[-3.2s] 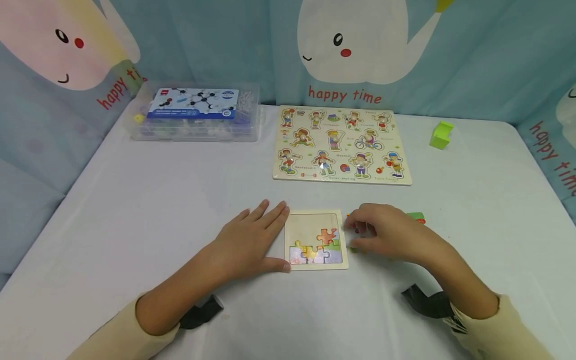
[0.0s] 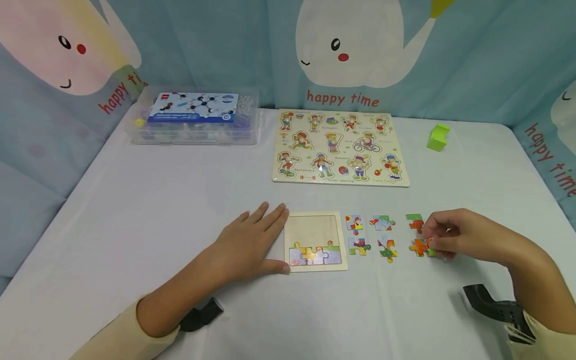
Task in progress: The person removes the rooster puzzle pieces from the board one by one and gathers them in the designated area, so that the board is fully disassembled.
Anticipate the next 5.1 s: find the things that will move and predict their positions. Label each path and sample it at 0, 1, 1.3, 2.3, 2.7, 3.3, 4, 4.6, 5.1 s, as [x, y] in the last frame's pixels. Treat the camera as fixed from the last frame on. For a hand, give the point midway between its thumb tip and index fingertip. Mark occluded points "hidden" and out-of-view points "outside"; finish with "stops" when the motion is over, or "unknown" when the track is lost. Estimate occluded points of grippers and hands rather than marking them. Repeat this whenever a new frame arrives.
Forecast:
lavender corner puzzle piece with pink lettering: [297, 256] [297, 256] [297, 256] [297, 256] [296, 256] [296, 256] [298, 252] [327, 247] [357, 270]
right hand: [425, 246] [420, 245] [420, 246] [297, 256] [293, 254] [296, 253] [301, 246] [331, 241] [356, 263]

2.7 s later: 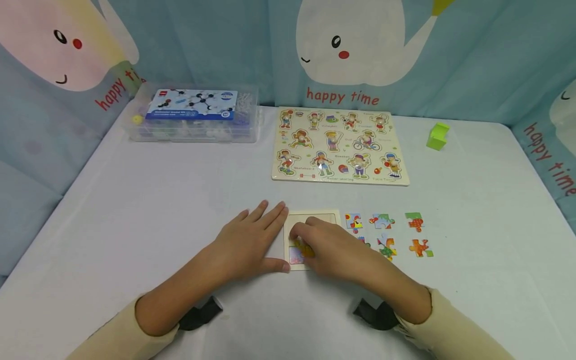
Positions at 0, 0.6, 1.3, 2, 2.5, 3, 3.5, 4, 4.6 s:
lavender corner puzzle piece with pink lettering: [296, 255] [296, 255] [298, 251] [327, 246] [358, 268] [362, 270] [362, 276] stops
right hand: [293, 253] [296, 252] [301, 245] [331, 240] [356, 262] [359, 262] [357, 257] [320, 251] [315, 250]

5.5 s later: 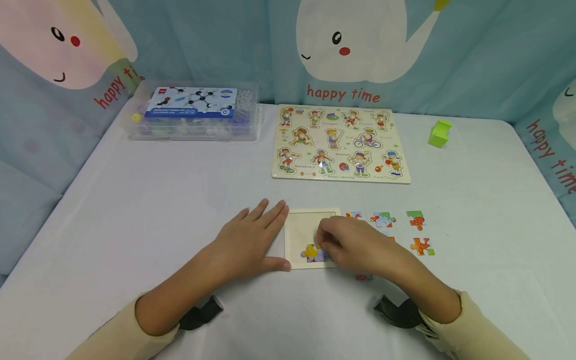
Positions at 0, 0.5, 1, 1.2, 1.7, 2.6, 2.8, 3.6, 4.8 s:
yellow and lavender puzzle piece: [313, 253] [313, 253] [312, 254] [312, 255] [314, 255] [333, 251] [346, 255] [393, 271] [392, 276]
right hand: [319, 248] [320, 250] [319, 251] [319, 251] [321, 252] [342, 249] [356, 251] [397, 268] [364, 256]

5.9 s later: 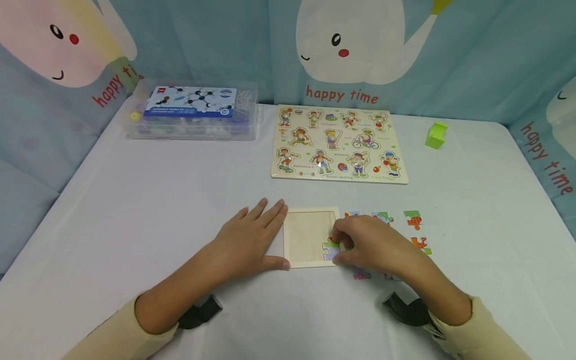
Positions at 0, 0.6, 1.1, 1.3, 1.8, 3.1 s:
green and lavender corner puzzle piece: [331, 250] [332, 250] [332, 250] [335, 247] [356, 243] [430, 274]
right hand: [332, 255] [333, 251] [332, 246] [335, 243] [359, 240] [429, 268]

